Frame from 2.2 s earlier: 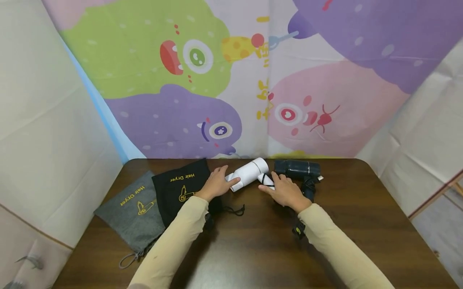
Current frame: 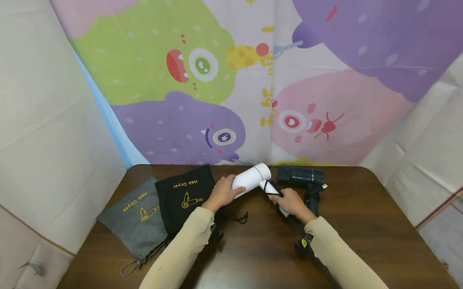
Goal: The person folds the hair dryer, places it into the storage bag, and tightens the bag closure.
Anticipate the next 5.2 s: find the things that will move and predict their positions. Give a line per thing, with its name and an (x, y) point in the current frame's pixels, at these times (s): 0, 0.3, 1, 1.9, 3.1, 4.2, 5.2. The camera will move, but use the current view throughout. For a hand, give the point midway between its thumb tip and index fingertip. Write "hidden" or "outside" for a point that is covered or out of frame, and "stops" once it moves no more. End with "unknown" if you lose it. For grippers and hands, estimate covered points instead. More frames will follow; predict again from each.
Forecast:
white folding hair dryer: (252, 179) (251, 177) (248, 180) (243, 184) (241, 194) (234, 203) (231, 200)
left hand: (238, 180) (236, 180) (232, 183) (227, 187) (227, 192) (229, 193) (225, 190)
right hand: (270, 196) (268, 196) (267, 196) (264, 198) (262, 206) (255, 211) (254, 206)

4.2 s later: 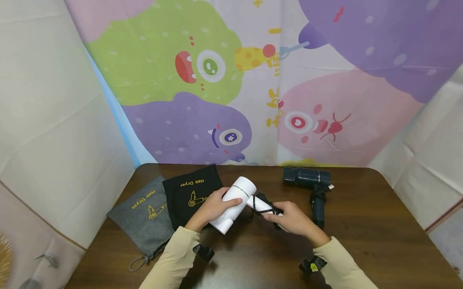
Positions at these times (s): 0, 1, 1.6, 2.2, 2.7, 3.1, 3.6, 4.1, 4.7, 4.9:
white folding hair dryer: (239, 201) (237, 199) (236, 197) (242, 200) (242, 200) (241, 199) (244, 200) (246, 201) (248, 206) (248, 206)
right hand: (261, 210) (259, 206) (258, 202) (257, 203) (257, 202) (255, 204) (258, 204) (259, 205) (255, 206) (255, 204)

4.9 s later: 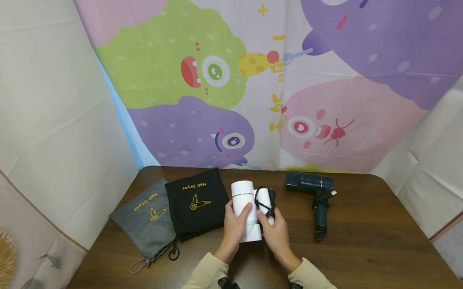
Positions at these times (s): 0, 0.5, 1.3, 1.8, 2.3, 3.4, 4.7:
left hand: (240, 199) (241, 198) (239, 199) (238, 197) (238, 199) (235, 199) (211, 213)

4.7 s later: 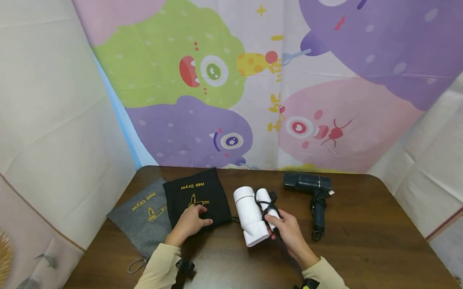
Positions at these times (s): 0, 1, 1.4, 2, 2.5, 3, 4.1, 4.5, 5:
white folding hair dryer: (254, 215) (252, 220) (254, 221) (255, 220) (256, 218) (252, 220) (244, 231) (242, 236) (240, 238)
black drawstring storage bag: (195, 201) (195, 201) (196, 201) (196, 200) (197, 200) (199, 200) (210, 204) stops
left hand: (209, 213) (208, 219) (206, 217) (207, 208) (209, 202) (211, 194) (229, 188) (232, 197) (237, 199)
right hand: (262, 213) (260, 217) (261, 218) (262, 217) (264, 215) (261, 216) (251, 224) (248, 228) (245, 229)

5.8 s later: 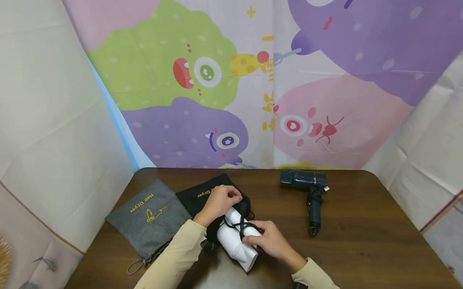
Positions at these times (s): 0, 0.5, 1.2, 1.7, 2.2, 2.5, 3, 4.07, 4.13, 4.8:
white folding hair dryer: (236, 236) (237, 236) (240, 231) (243, 228) (245, 230) (243, 230) hidden hidden hidden hidden
black drawstring storage bag: (213, 206) (226, 205) (227, 202) (225, 204) (226, 204) (226, 203) (241, 201) (226, 210) stops
left hand: (239, 195) (242, 202) (228, 214) (236, 214) (249, 202) (249, 200) (258, 210) (241, 218) (241, 218) (246, 223)
right hand: (240, 228) (242, 223) (247, 219) (248, 215) (249, 215) (249, 214) (251, 211) (242, 205) (243, 206) (241, 212)

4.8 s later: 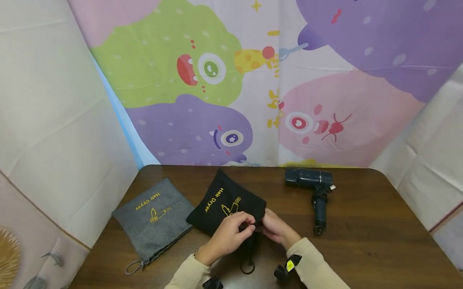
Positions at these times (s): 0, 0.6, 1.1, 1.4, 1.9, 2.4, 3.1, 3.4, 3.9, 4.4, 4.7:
left hand: (251, 222) (253, 219) (256, 226) (258, 230) (253, 239) (235, 231) (242, 248) (243, 253) (243, 256) (231, 257) (236, 256)
right hand: (245, 210) (265, 207) (263, 203) (264, 199) (264, 203) (272, 204) (268, 208) stops

